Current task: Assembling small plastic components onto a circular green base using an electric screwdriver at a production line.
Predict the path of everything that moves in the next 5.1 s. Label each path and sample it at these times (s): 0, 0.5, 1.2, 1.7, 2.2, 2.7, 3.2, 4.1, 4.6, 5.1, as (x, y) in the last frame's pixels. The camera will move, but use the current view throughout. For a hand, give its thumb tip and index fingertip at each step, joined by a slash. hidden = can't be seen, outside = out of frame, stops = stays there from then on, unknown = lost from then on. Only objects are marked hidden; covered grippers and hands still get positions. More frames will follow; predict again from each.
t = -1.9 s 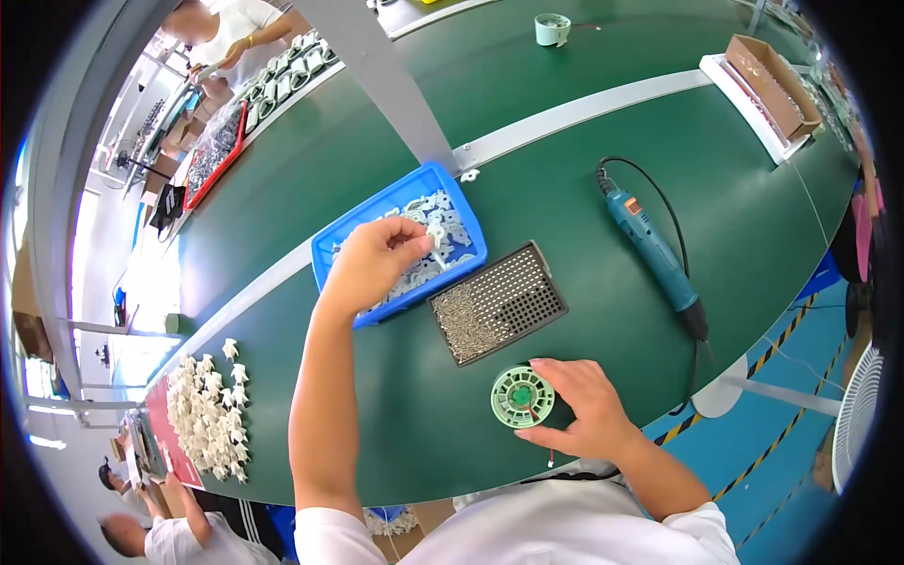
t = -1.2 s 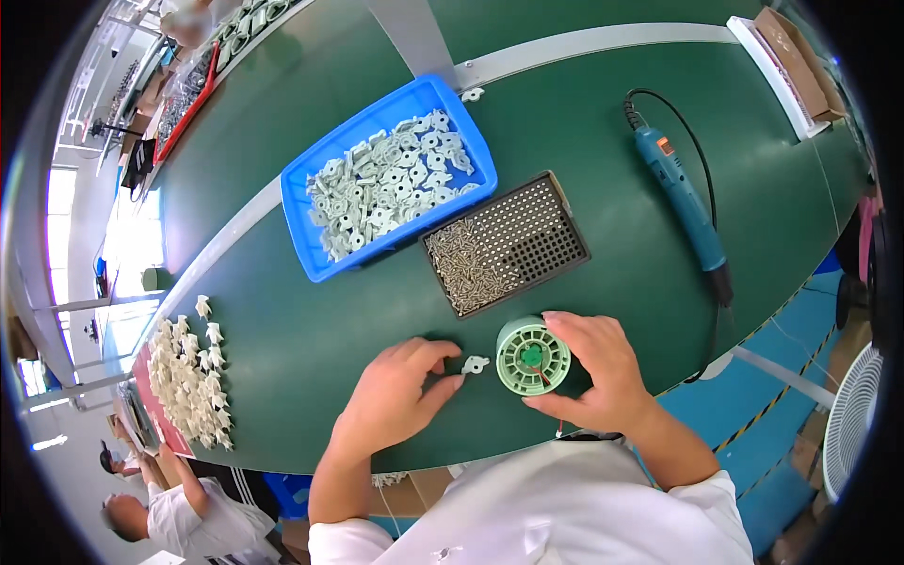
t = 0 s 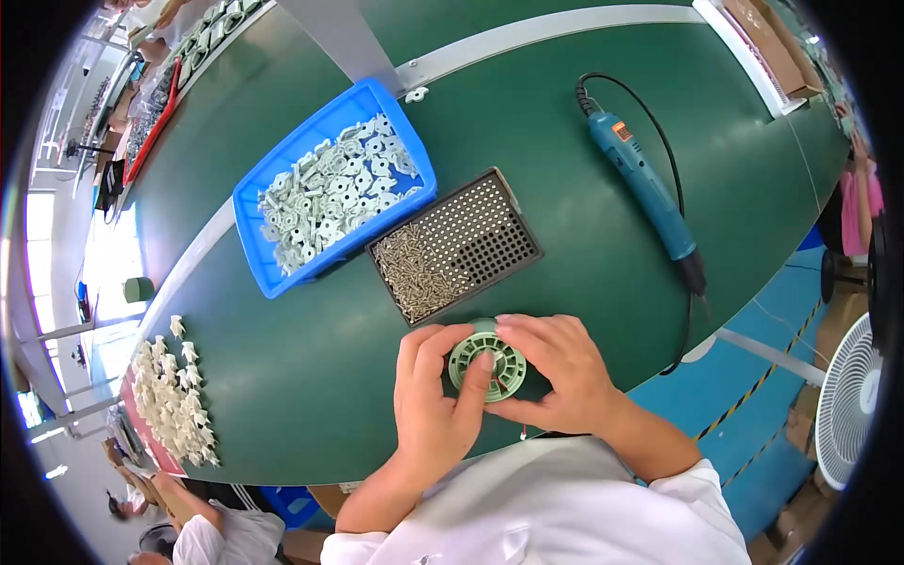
round green plastic base with wire: (487, 364) (488, 371) (498, 363) (505, 358) (519, 355) (518, 353) (521, 353) (523, 353) (525, 353) (509, 357)
teal electric screwdriver: (646, 194) (646, 194) (667, 185) (750, 303) (491, 283) (488, 258) (583, 447) (459, 470) (467, 474) (731, 215)
small pale plastic clip: (490, 362) (490, 363) (509, 356) hidden hidden hidden hidden hidden hidden hidden
left hand: (486, 359)/(465, 333) (487, 361)/(471, 330) (491, 391)/(503, 356) (516, 392)/(510, 357) (529, 397)/(515, 357) (528, 395)/(514, 356) (527, 396)/(515, 356) (521, 394)/(517, 357) (533, 397)/(519, 358) (523, 389)/(508, 352)
right hand: (497, 404)/(503, 331) (496, 405)/(503, 332) (662, 187)/(666, 182) unknown

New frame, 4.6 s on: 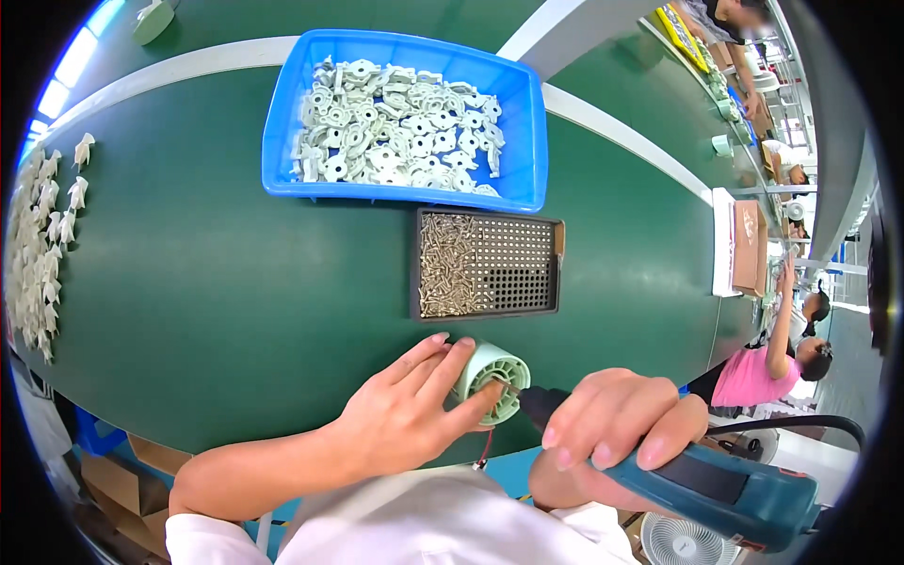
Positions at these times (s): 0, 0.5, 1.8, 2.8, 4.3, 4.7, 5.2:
round green plastic base with wire: (493, 383) (477, 367) (562, 11) stops
round green plastic base with wire: (153, 20) (153, 20) outside (423, 367) (448, 353) (437, 362) (442, 365)
teal electric screwdriver: (671, 466) (726, 350) (599, 302) (615, 301) stops
left hand: (483, 426)/(495, 387) (472, 415)/(487, 378) outside (393, 308)/(458, 295) (404, 313)/(457, 297) (408, 321)/(455, 302) (442, 350)/(467, 324)
right hand: (681, 496)/(642, 454) (762, 365)/(725, 297) (585, 328)/(603, 293) (490, 418)/(498, 403) (459, 399)/(468, 376) (480, 406)/(492, 386) (462, 400)/(469, 390)

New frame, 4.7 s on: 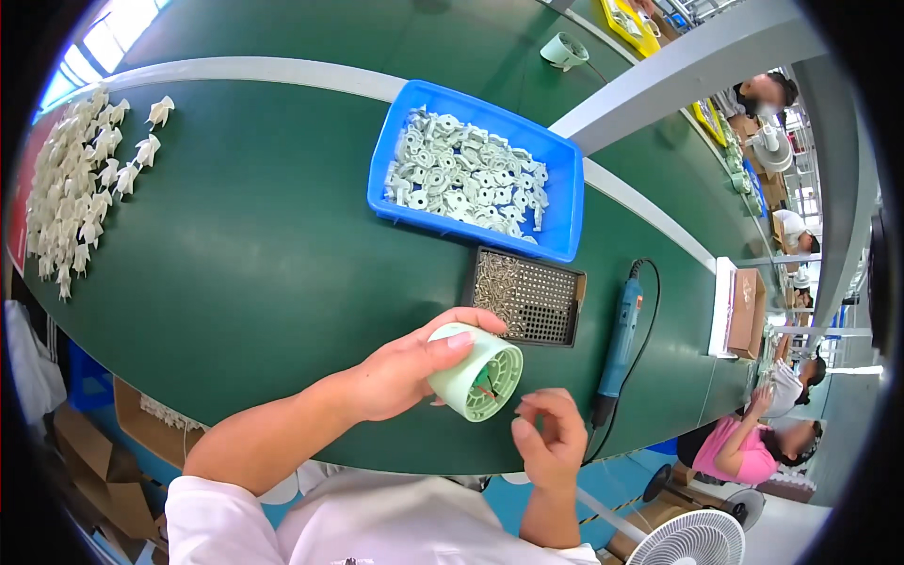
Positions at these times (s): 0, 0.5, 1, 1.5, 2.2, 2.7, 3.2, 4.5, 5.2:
round green plastic base with wire: (476, 373) (473, 380) (472, 383) (464, 378) (489, 402) (496, 390) (504, 386) stops
left hand: (465, 331)/(494, 327) (487, 360)/(502, 346) (486, 363)/(501, 349) (460, 336)/(495, 333) (469, 349)/(473, 331) (500, 209)/(506, 196) (495, 364)/(502, 351) (487, 395)/(511, 380) (489, 393)/(508, 374)
right hand: (499, 421)/(512, 404) (486, 413)/(496, 402) (484, 415)/(491, 404) (468, 425)/(475, 406) (461, 445)/(522, 374) (467, 418)/(531, 369) (473, 414)/(538, 368) (481, 414)/(540, 368) (481, 415)/(542, 368)

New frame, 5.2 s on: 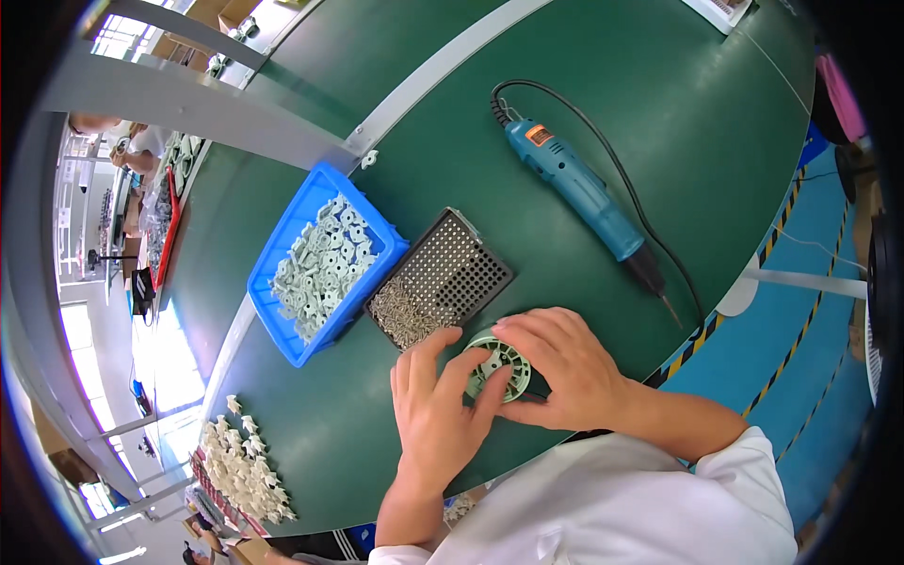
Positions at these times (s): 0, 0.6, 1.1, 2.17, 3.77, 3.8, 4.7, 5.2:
round green plastic base with wire: (496, 369) (495, 367) (493, 366) (494, 367) (486, 375) (490, 376) (476, 367) (480, 367)
teal electric screwdriver: (583, 199) (583, 199) (583, 199) (583, 199) (603, 191) (614, 185) (477, 211) (613, 322)
small pale plastic clip: (493, 363) (497, 367) (489, 367) (499, 368) (515, 351) (521, 349) hidden hidden
left hand: (498, 375)/(483, 356) (489, 383)/(485, 361) (493, 385)/(478, 365) (492, 387)/(489, 360) (523, 379)/(498, 343) (524, 380)/(502, 345) (533, 385)/(517, 351) (536, 385)/(518, 350)
right hand: (503, 400)/(499, 328) (502, 401)/(498, 330) (501, 405)/(497, 331) (502, 405)/(499, 331) (594, 206)/(599, 168) (601, 197)/(595, 159) (483, 268)/(422, 162) outside/(506, 206)

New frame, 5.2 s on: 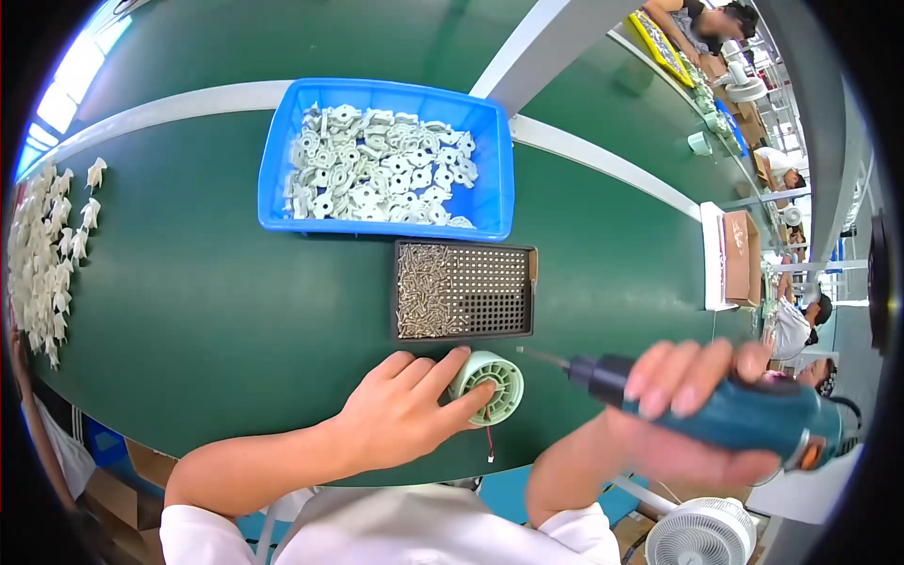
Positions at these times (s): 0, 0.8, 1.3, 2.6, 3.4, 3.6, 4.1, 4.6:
round green plastic base with wire: (487, 387) (487, 388) (486, 388) outside outside stops
teal electric screwdriver: (713, 405) (657, 469) (654, 461) (623, 292) stops
left hand: (462, 422)/(489, 388) (461, 412)/(490, 388) (463, 413)/(488, 393) (307, 18)/(302, 7) (338, 58)/(337, 47) (364, 185)/(354, 144) (384, 194)/(373, 166) (385, 200)/(373, 166)
right hand: (757, 481)/(746, 353) (660, 555)/(673, 424) (658, 549)/(657, 421) (548, 183)/(538, 183) (537, 185)/(523, 187) (539, 190)/(530, 192) (532, 200)/(522, 203) (530, 204)/(521, 207)

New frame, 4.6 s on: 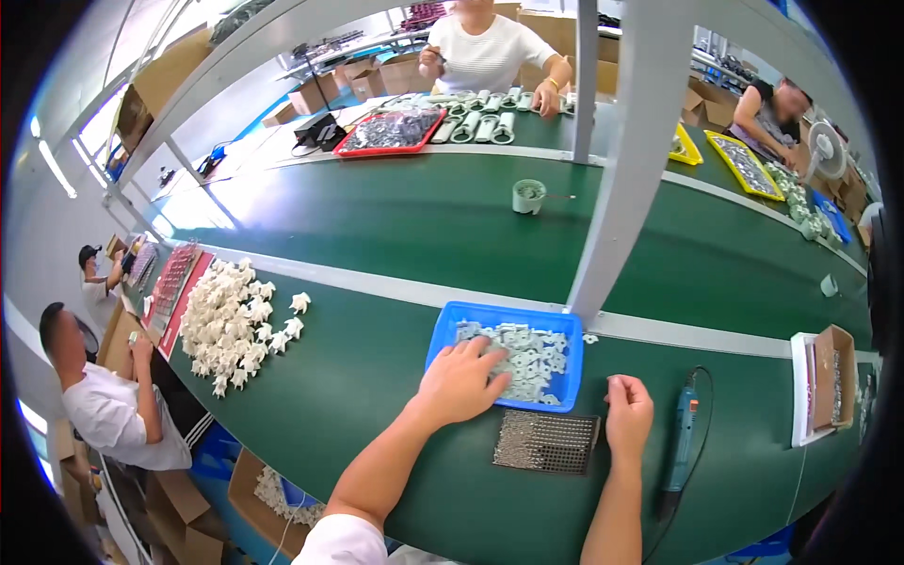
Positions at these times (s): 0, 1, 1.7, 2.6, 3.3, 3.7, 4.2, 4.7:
left hand: (508, 377)/(504, 353) (505, 371)/(502, 368) (504, 373)/(502, 371) (503, 370)/(502, 367) (356, 447)/(360, 358) (370, 452)/(375, 373) (380, 455)/(383, 383) (367, 445)/(366, 373)

